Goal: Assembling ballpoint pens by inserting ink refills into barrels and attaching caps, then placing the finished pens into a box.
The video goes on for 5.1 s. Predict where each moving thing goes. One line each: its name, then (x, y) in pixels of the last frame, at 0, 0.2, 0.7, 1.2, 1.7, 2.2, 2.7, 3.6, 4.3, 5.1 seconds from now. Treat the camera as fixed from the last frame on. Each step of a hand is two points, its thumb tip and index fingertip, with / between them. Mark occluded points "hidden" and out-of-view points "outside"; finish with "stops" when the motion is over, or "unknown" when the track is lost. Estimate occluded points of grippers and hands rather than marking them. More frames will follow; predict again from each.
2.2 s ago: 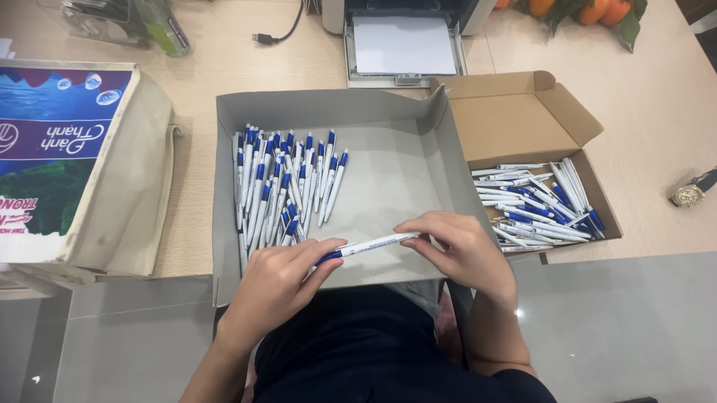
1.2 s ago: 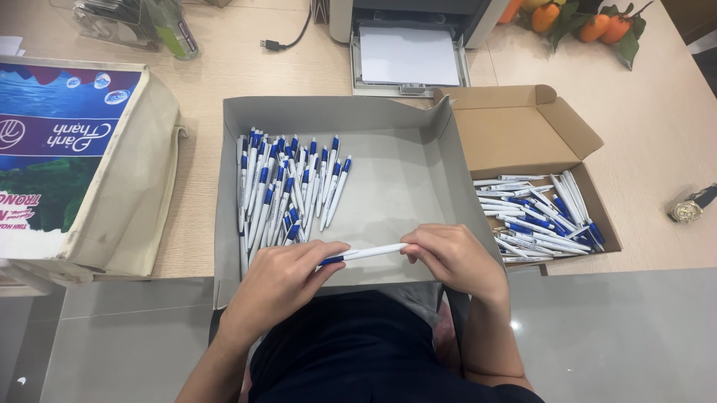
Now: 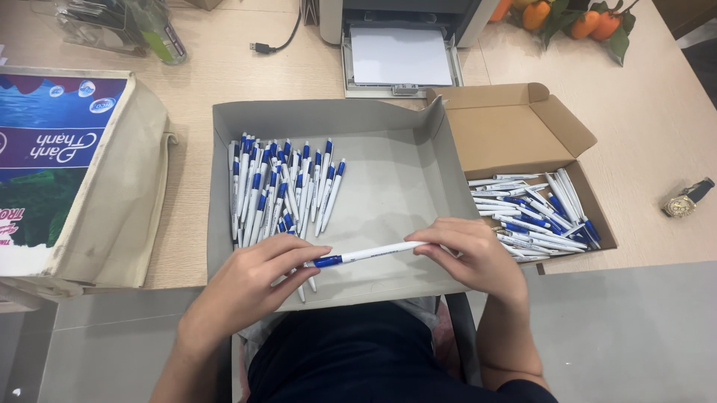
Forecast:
white ballpoint pen with blue cap: (367, 253) (374, 245) (374, 241) (361, 242) (364, 243) (367, 238) (369, 246) (366, 249) (376, 237) (386, 235)
left hand: (315, 274)/(327, 249) (308, 264)/(326, 248) (320, 287)/(340, 244) (314, 264)/(331, 242) (318, 265)/(332, 244) (312, 256)/(329, 240) (315, 261)/(331, 248) (315, 260)/(331, 243) (313, 246)/(334, 238) (326, 252)/(340, 229)
right hand: (415, 248)/(406, 240) (424, 241)/(412, 234) (422, 226)/(410, 229) (409, 228)/(398, 238) (408, 225)/(427, 255) (420, 242)/(409, 214) (419, 239)/(404, 235) (412, 241)/(424, 267) (421, 239)/(409, 232) (427, 235)/(417, 225)

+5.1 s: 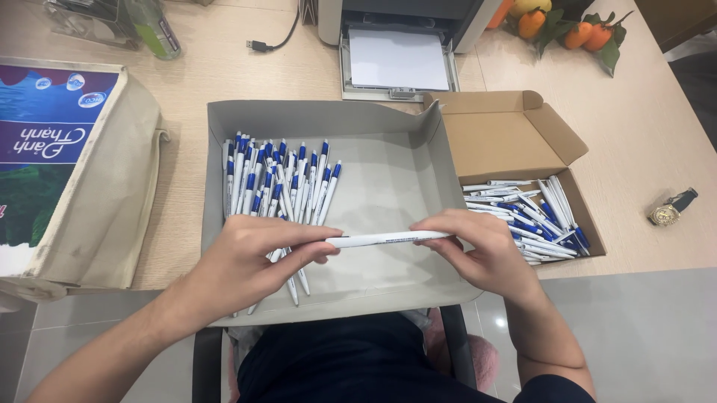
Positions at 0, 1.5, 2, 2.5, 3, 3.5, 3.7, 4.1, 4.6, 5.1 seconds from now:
left hand: (327, 254)/(341, 231) (284, 140)/(285, 136) (294, 139)/(291, 136) (297, 131)/(296, 129) (294, 135)/(289, 130) (293, 140)/(284, 131) (294, 141)/(288, 130) (298, 187)/(296, 179) (293, 240)/(289, 233) (303, 228)/(300, 229)
right hand: (427, 238)/(417, 228) (411, 236)/(402, 238) (411, 237)/(402, 240) (410, 238)/(402, 240) (413, 237)/(404, 240) (415, 237)/(405, 240) (417, 235)/(408, 239) (543, 171)/(533, 181) (546, 192)/(539, 191) (534, 193)/(525, 191)

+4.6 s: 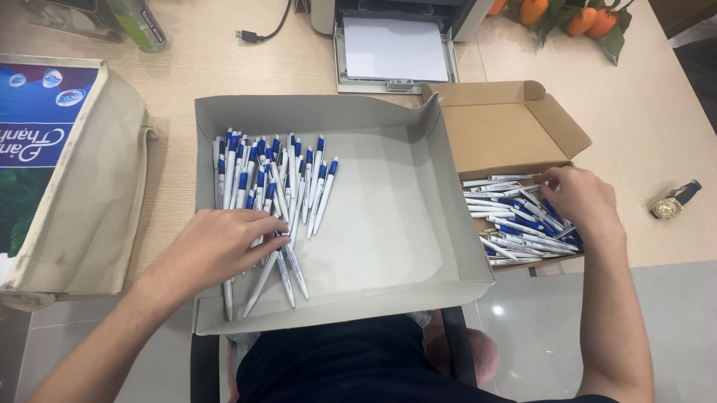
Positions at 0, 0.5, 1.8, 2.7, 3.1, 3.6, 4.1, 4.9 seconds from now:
thin white ink refill: hidden hidden hidden (535, 200) (511, 174) (512, 200) (513, 222) hidden
left hand: (286, 243)/(281, 234) (296, 231)/(293, 231) (292, 233)/(286, 231) (293, 233)/(286, 232) (293, 235)/(288, 232) (293, 236)/(288, 231) (288, 236)/(293, 231) (294, 235)/(290, 230)
right hand: (547, 187)/(540, 186) (535, 188)/(526, 186) (540, 190)/(542, 187) (563, 172)/(551, 174) (546, 174)/(539, 147) (539, 173)/(517, 167) (491, 188)/(483, 180) (498, 190)/(496, 182)

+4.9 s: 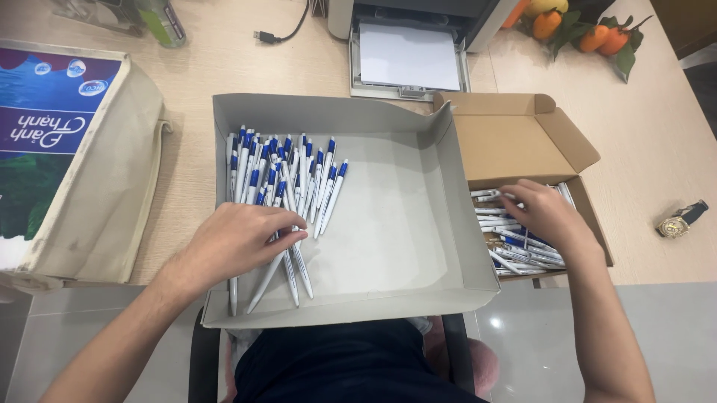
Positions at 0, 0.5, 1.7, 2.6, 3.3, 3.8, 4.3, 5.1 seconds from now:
white pen barrel: (493, 197) (534, 192) (397, 227) (298, 248) stops
thin white ink refill: hidden hidden (429, 231) (330, 243) stops
left hand: (304, 235)/(299, 230) (328, 237)/(328, 222) (403, 252)/(398, 260) (293, 255)/(277, 260) (290, 252)/(281, 264) stops
right hand: (504, 201)/(503, 193) (543, 188)/(548, 188) (456, 234)/(457, 165) (483, 219)/(473, 213) (470, 230)/(467, 218) (479, 223)/(472, 220) (480, 215)/(477, 208) (477, 216)/(481, 212)

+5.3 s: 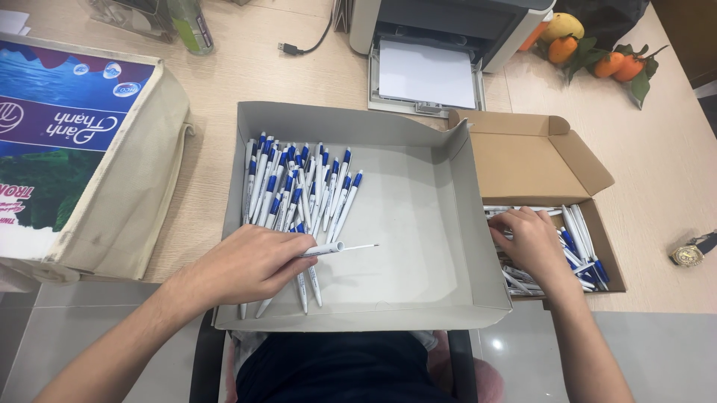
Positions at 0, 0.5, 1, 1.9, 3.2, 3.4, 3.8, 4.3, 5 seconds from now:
white pen barrel: (316, 250) (315, 248) (318, 231) (358, 245) (372, 245) (375, 251) (380, 248) (369, 235) (367, 278)
thin white ink refill: (346, 249) (345, 245) (351, 221) (399, 242) (400, 248) (408, 247) (424, 245) (445, 243) (432, 273)
left hand: (308, 257)/(302, 266) (307, 256)/(301, 267) (313, 240)/(297, 247) (341, 247)/(333, 257) (349, 247)/(347, 254) (351, 251)/(353, 257) (369, 256)/(373, 251) (349, 242)/(364, 231) (355, 293)/(362, 266)
right hand: (492, 232)/(494, 227) (501, 229)/(503, 229) (563, 198)/(552, 216) (438, 248)/(427, 242) (428, 249)/(415, 246) (419, 253)/(402, 248) (428, 236)/(416, 217) (435, 242)/(427, 239) (432, 275)/(411, 271)

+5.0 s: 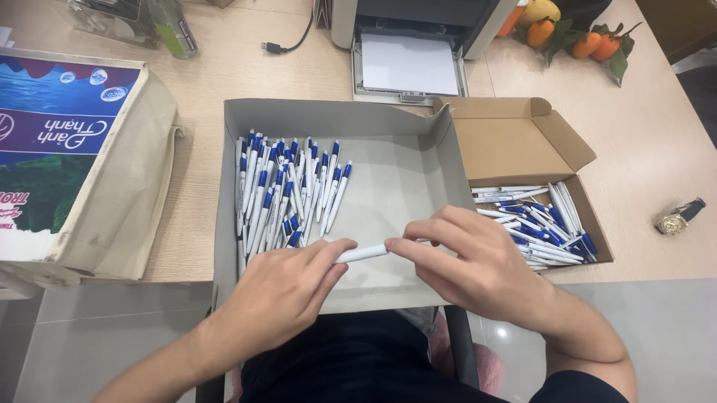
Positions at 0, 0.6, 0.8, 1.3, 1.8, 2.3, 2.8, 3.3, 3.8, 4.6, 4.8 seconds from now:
white pen barrel: (356, 255) (368, 257) (371, 254) (376, 249) (374, 237) (372, 238) (367, 229) (356, 227) (346, 226) stops
thin white ink refill: (414, 241) (443, 248) (401, 245) (387, 234) (376, 225) (369, 219) (365, 219) (353, 217) (344, 216) (348, 231) (348, 229)
left hand: (345, 269)/(351, 245) (374, 274)/(379, 256) (378, 267)/(394, 242) (374, 260)/(375, 250) (376, 250)/(371, 238) (377, 248)/(366, 188) (369, 241)/(372, 198) (359, 241)/(355, 187) (349, 239)/(333, 182) (335, 229)/(344, 218) (337, 231)/(344, 217)
right hand: (414, 243)/(395, 240) (402, 277)/(380, 257) (385, 291)/(355, 275) (493, 184)/(478, 182) (522, 184)/(515, 183) (547, 196)/(542, 198) (529, 199)/(526, 200) (498, 225)/(494, 224) (490, 232)/(488, 226) (491, 234)/(489, 227) (500, 236)/(499, 229)

